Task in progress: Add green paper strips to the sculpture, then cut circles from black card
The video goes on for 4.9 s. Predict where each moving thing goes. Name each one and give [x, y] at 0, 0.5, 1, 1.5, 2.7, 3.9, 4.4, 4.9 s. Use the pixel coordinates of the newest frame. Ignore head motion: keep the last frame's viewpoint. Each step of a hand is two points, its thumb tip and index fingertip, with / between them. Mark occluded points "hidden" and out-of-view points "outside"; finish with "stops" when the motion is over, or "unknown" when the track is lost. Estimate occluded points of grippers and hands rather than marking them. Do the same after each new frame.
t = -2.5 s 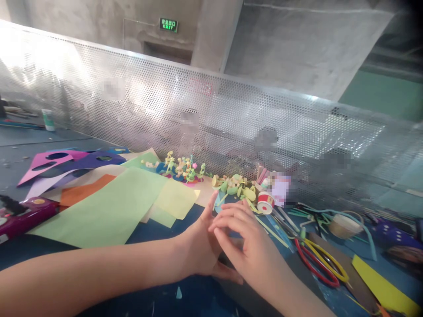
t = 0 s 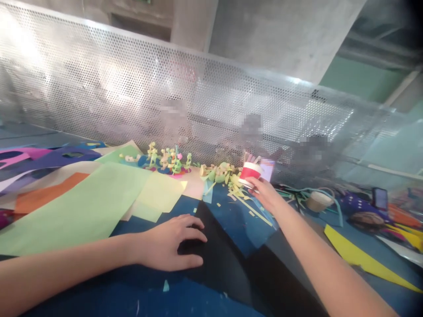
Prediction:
red and white paper cup: [250, 174] [212, 224] [213, 223] [212, 222] [204, 227] [202, 229] [206, 233] [203, 230]
left hand: [199, 266]/[208, 245] [191, 220]/[196, 215] [203, 241]/[206, 211] [200, 239]/[205, 207] [196, 246]/[202, 208] [185, 244]/[204, 214] [188, 243]/[204, 216] [185, 241]/[205, 214]
right hand: [242, 181]/[240, 178] [208, 242]/[210, 215] [207, 246]/[212, 209] [211, 243]/[214, 210] [212, 236]/[214, 210] [224, 220]/[222, 222] [238, 208]/[235, 211] [225, 220]/[219, 219]

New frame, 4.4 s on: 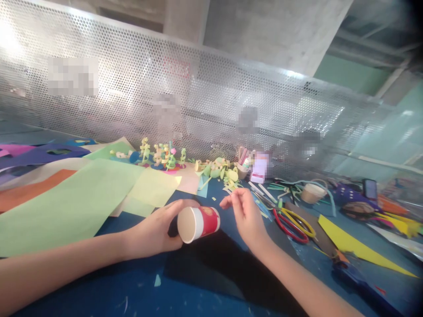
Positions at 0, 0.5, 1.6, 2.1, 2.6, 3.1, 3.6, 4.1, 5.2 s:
red and white paper cup: [198, 224] [196, 221] [213, 209] [207, 199] [205, 203] [205, 200] [205, 201] [200, 205] [200, 205]
green marker pen: [280, 203] [280, 203] [280, 203] [280, 203] [280, 203] [280, 201] [281, 199] [300, 174] [244, 178]
left hand: [179, 235]/[197, 207] [177, 233]/[197, 206] [182, 232]/[196, 201] [202, 216]/[210, 184] [206, 224]/[207, 188] [204, 220]/[204, 190] [203, 223]/[199, 183] [196, 204]/[198, 181] [213, 204]/[215, 204]
right hand: [232, 197]/[229, 201] [218, 210]/[213, 209] [227, 199]/[226, 209] [248, 189]/[249, 197] [280, 189]/[282, 186] [272, 195]/[274, 194] [280, 198]/[282, 196] [280, 176]/[282, 175] [228, 182]/[230, 192]

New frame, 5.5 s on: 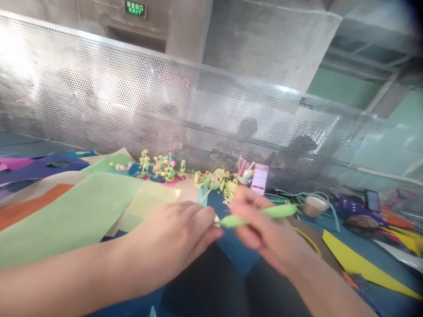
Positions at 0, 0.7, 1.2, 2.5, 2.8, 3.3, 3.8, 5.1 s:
red and white paper cup: [200, 234] [200, 234] [202, 233] [192, 230] [194, 230] [196, 230] [196, 229] [200, 230]
green marker pen: [256, 216] [317, 183] [245, 256] [192, 269] [209, 276] [227, 262] [228, 247] [232, 238]
left hand: [212, 226]/[203, 234] [232, 181]/[227, 186] [207, 246]/[210, 203] [205, 246]/[207, 213] stops
right hand: [247, 194]/[264, 211] [291, 169]/[304, 183] [235, 256]/[238, 257] [196, 276]/[192, 290] [210, 280]/[212, 297] [223, 257]/[234, 269] [225, 237]/[237, 248] [222, 230]/[233, 239]

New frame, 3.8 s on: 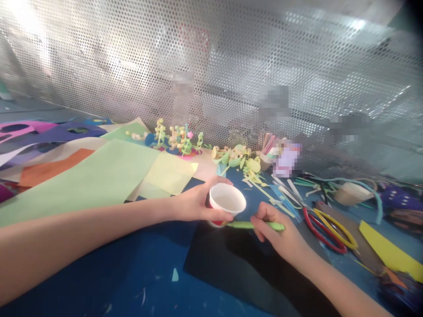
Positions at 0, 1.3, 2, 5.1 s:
green marker pen: [255, 225] [260, 216] [272, 214] hidden
right hand: [250, 215]/[264, 228] [247, 207]/[258, 218] [264, 203]/[277, 214] [219, 173]/[223, 179]

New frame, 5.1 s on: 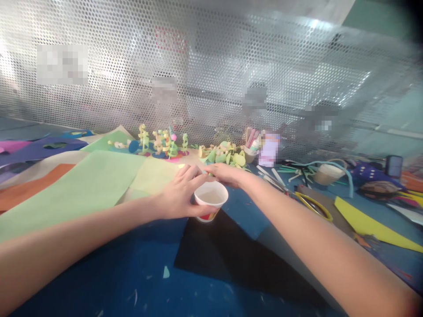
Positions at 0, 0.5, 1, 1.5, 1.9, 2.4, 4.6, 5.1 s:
red and white paper cup: [210, 201] [210, 201] [211, 201] [198, 178] [189, 164] [196, 169] [235, 241] [237, 242]
green marker pen: hidden [232, 189] [241, 203] [271, 178] [243, 203] [235, 215] [212, 280] [235, 284]
right hand: [203, 171]/[207, 176] [230, 174]/[232, 187] [243, 184]/[245, 201] [283, 167]/[272, 177] [234, 219]/[240, 212] [233, 234]/[233, 224] [196, 303]/[207, 287] unknown

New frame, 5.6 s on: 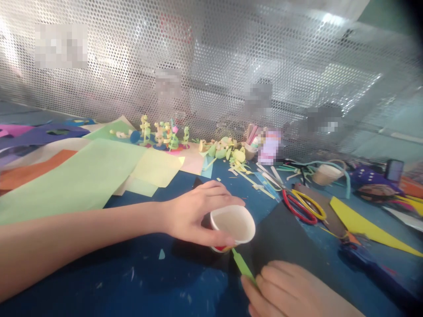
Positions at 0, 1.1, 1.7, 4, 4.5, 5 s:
green marker pen: [247, 272] [271, 256] [281, 221] hidden hidden [252, 201]
right hand: [251, 299]/[242, 286] [265, 244]/[256, 254] [275, 206]/[268, 222] unknown

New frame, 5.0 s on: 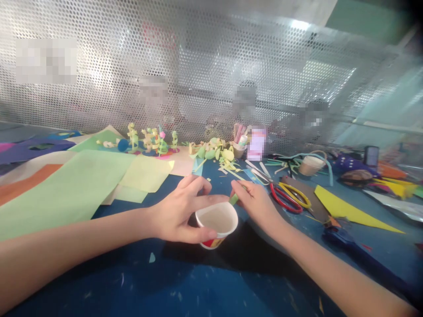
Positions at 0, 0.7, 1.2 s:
green marker pen: [235, 197] [261, 189] [250, 185]
left hand: [215, 240]/[228, 202] [214, 227]/[227, 196] unknown
right hand: [232, 182]/[235, 200] [270, 171]/[264, 186] [244, 188]/[238, 188]

